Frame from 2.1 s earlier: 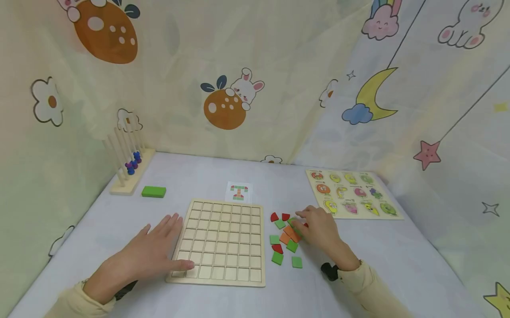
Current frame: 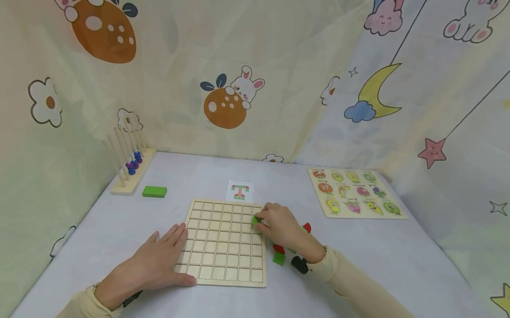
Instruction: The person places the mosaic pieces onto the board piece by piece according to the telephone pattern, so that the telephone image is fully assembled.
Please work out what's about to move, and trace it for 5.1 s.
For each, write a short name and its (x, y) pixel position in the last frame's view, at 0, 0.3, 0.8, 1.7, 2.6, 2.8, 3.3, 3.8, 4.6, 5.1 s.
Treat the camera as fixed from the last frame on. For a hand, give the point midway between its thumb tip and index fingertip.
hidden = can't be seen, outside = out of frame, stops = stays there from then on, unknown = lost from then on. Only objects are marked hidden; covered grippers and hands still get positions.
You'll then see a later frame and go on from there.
green square tile: (256, 221) (247, 226) stops
red quarter-circle tile: (287, 216) (287, 216) (287, 216) hidden (287, 214) (286, 211) (251, 212) (246, 215) stops
right hand: (256, 224) (247, 229) (245, 230) (287, 220) (287, 219) (284, 216) (249, 215) (244, 220) (245, 218) (248, 214)

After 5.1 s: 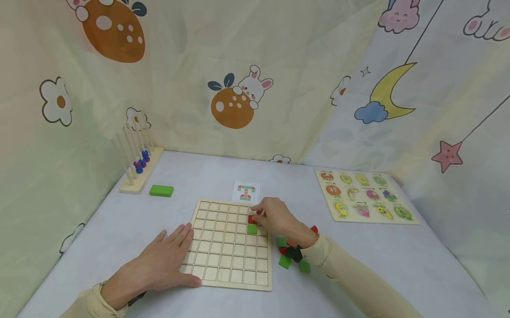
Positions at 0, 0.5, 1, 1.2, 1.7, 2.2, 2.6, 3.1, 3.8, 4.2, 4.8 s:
light green square tile: (287, 226) (287, 226) (286, 225) (285, 225) (272, 218) (245, 213) (242, 219) stops
right hand: (254, 216) (284, 216) (288, 228) (287, 228) (272, 220) (245, 216) (242, 221) (242, 221) (288, 219) (311, 233) (310, 237)

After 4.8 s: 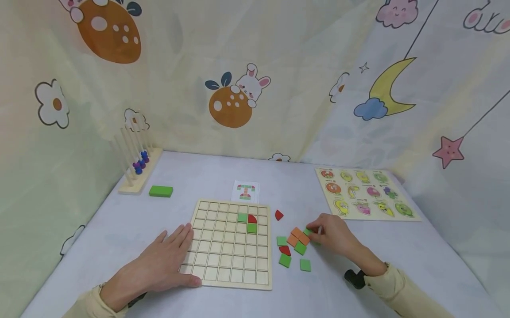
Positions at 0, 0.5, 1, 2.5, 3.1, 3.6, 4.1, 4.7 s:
light green square tile: (308, 232) (307, 231) (303, 220) (231, 217) stops
right hand: (310, 235) (308, 235) (304, 223) (232, 220) (252, 208) (288, 229) (283, 243) (281, 241)

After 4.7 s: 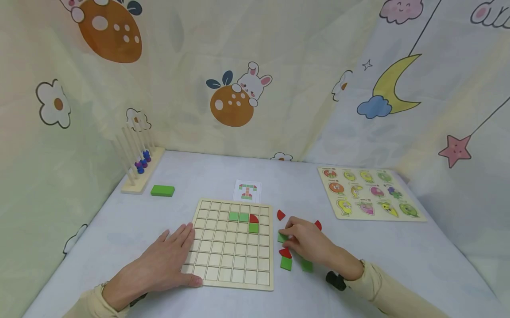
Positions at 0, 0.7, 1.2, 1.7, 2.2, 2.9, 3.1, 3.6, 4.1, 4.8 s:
light green square tile: (282, 238) (265, 224) (229, 212) (223, 215) stops
red quarter-circle tile: (280, 216) (280, 216) (280, 216) (280, 216) (280, 216) (280, 216) (280, 216) (280, 216) (280, 215) (238, 208)
right hand: (282, 241) (265, 226) (228, 213) (222, 219) (221, 219) (278, 213) (286, 216) (281, 218) (280, 219) (239, 210)

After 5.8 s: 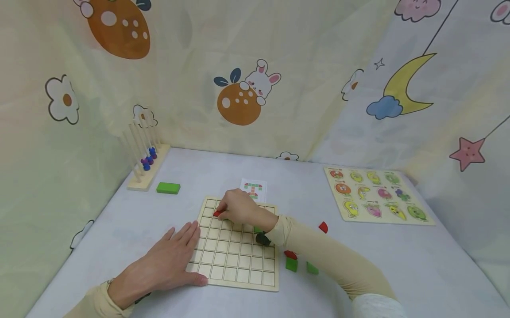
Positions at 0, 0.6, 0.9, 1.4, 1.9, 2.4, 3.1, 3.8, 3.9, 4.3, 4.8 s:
green square tile: (326, 243) (326, 243) (326, 243) (326, 243) (326, 243) (326, 241) (323, 241) (317, 237) (315, 233) (265, 224) (221, 216)
right hand: (217, 218) (217, 217) (219, 212) (262, 210) (305, 223) (324, 245) (323, 245) (318, 240) (315, 236) (265, 228) (220, 220)

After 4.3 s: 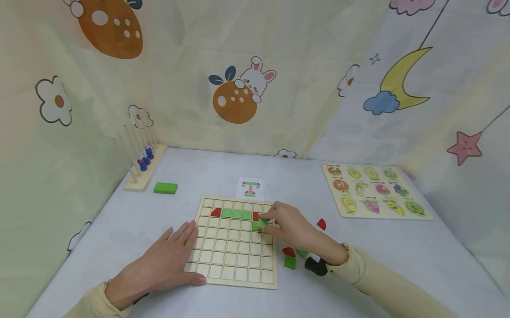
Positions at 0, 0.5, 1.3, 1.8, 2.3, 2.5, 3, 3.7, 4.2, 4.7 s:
green square tile: (262, 223) (218, 215) (213, 222) stops
right hand: (263, 226) (218, 219) (211, 225) (212, 226) (249, 213) (281, 212) (308, 232) (300, 233) (301, 234) (297, 228)

